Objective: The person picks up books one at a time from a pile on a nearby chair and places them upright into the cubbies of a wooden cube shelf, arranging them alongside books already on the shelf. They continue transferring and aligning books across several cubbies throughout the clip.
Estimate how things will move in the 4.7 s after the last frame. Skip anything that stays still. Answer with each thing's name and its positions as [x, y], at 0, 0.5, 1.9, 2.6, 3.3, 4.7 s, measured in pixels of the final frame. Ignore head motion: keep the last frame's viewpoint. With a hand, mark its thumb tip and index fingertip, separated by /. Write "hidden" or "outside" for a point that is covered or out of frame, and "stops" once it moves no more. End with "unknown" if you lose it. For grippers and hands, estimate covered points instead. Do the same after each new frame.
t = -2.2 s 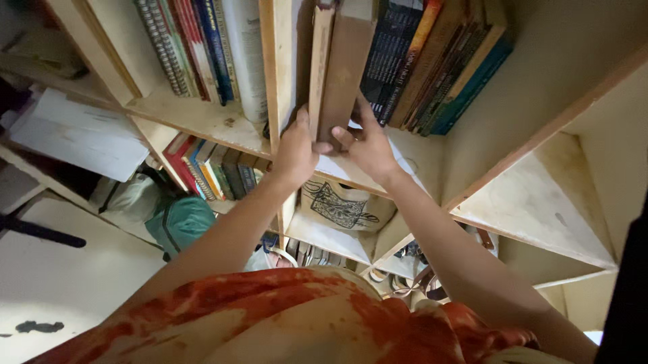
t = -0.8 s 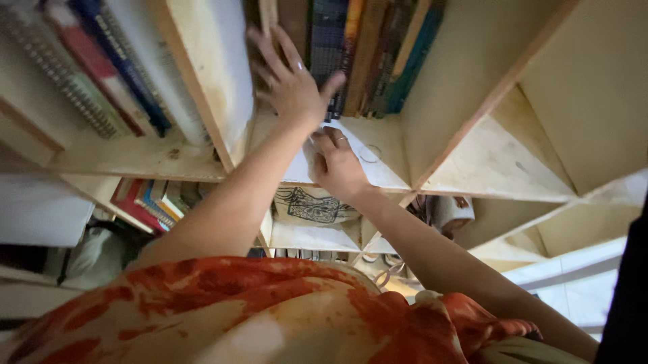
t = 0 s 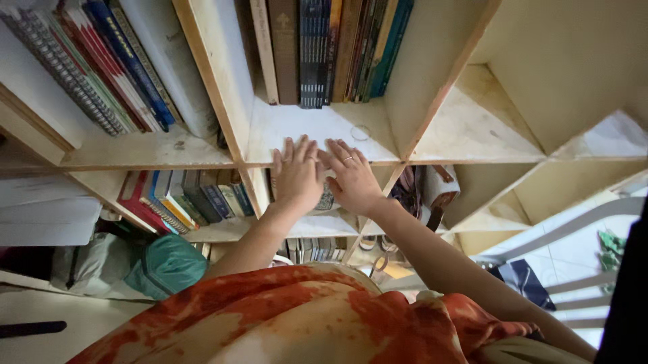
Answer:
thick red hardcover book: hidden outside outside outside [506, 353] [322, 103]
left hand: [317, 164]/[311, 140] [346, 284]/[358, 244] outside [450, 363]/[435, 351] [464, 341]/[457, 338] [338, 160]/[311, 131]
right hand: [331, 181]/[324, 151] [368, 289]/[378, 260] outside outside outside [309, 153]/[362, 78]

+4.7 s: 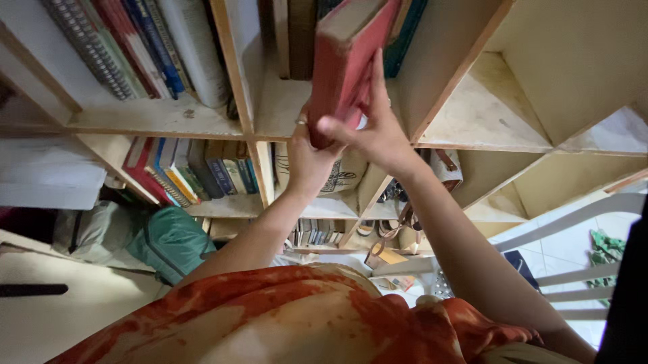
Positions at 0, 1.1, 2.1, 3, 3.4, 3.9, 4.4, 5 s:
thick red hardcover book: [344, 66] [395, 57] [395, 53] [372, 31] outside outside outside [388, 22]
bundle of dark blue paperbacks: hidden [331, 33] [319, 47] [323, 60] [332, 51] [339, 44] [338, 44] [330, 51]
left hand: [351, 133]/[326, 101] [342, 18]/outside [338, 76]/[302, 42] [342, 107]/[298, 50] [351, 108]/[297, 41] [357, 110]/[305, 39] [357, 103]/[300, 39] [360, 114]/[329, 73]
right hand: [324, 122]/[385, 45] [360, 95]/[376, 67] [366, 98]/[374, 73] [337, 65]/[359, 36] [329, 27]/[361, 0] [348, 39]/[352, 46] [336, 28]/[347, 36] [356, 88]/[375, 76]

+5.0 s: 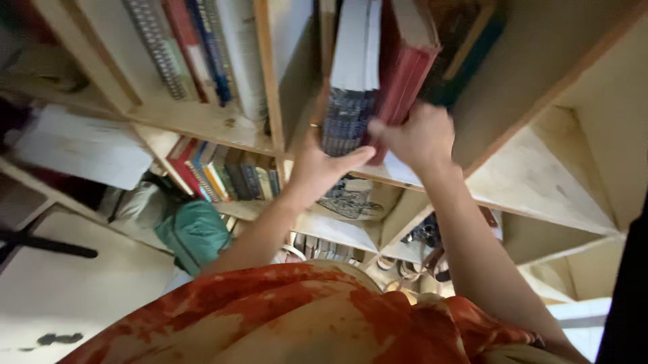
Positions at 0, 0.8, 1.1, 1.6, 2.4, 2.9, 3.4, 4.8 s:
thick red hardcover book: [405, 76] [519, 97] [512, 99] [477, 116] [467, 137] [568, 202] [429, 127] [424, 120]
bundle of dark blue paperbacks: [352, 91] [457, 120] [450, 115] [431, 112] [428, 111] [443, 112] hidden [493, 90]
left hand: [371, 152]/[349, 110] [417, 118]/[420, 91] [419, 94]/[416, 77] [404, 92]/[414, 77] [422, 195]/[395, 114] [424, 190]/[407, 113] [369, 157]/[369, 149] [395, 28]/[397, 18]
right hand: [376, 126]/[399, 117] [393, 162]/[497, 136] [391, 160]/[493, 138] [410, 176]/[469, 127] [462, 105]/[509, 85] [642, 175]/outside [509, 99]/[562, 91] [396, 141]/[508, 115]

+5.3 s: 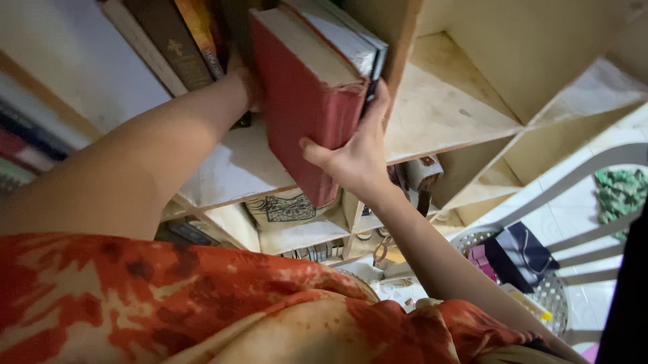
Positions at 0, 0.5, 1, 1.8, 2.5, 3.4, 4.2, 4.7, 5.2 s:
thick red hardcover book: [309, 106] [296, 114] [291, 99] [277, 88] [262, 76] [267, 77] [257, 71] [257, 68] [255, 76]
bundle of dark blue paperbacks: [359, 51] [332, 52] [336, 46] [308, 54] [288, 58] [292, 52] [277, 55] [270, 63] [261, 73]
thin orange and black book: [206, 42] [187, 18] [184, 28] [174, 57] stops
left hand: [270, 100]/[276, 68] [277, 46]/[269, 9] unknown
right hand: [306, 141]/[379, 77] [312, 157]/[368, 76] [292, 130]/[350, 59] [266, 133]/[333, 57] [251, 142]/[321, 66] [296, 124]/[323, 87] [296, 97]/[307, 84] unknown

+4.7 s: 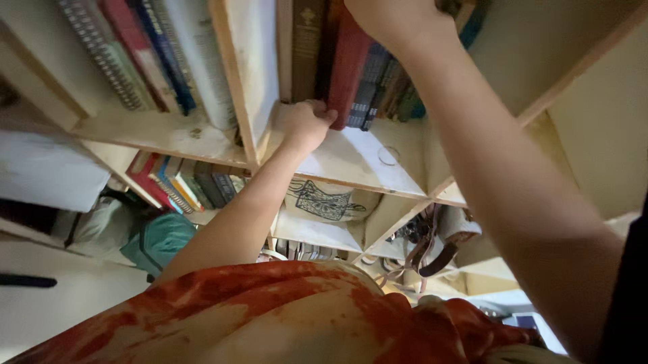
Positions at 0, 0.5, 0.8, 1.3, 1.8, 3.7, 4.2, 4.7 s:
thin orange and black book: [327, 51] [327, 51] [327, 51] [327, 51] [327, 51] hidden hidden outside
left hand: [335, 112]/[330, 114] [319, 30]/[311, 11] [320, 0]/outside outside [313, 3]/outside [322, 12]/outside [326, 21]/outside [326, 19]/outside

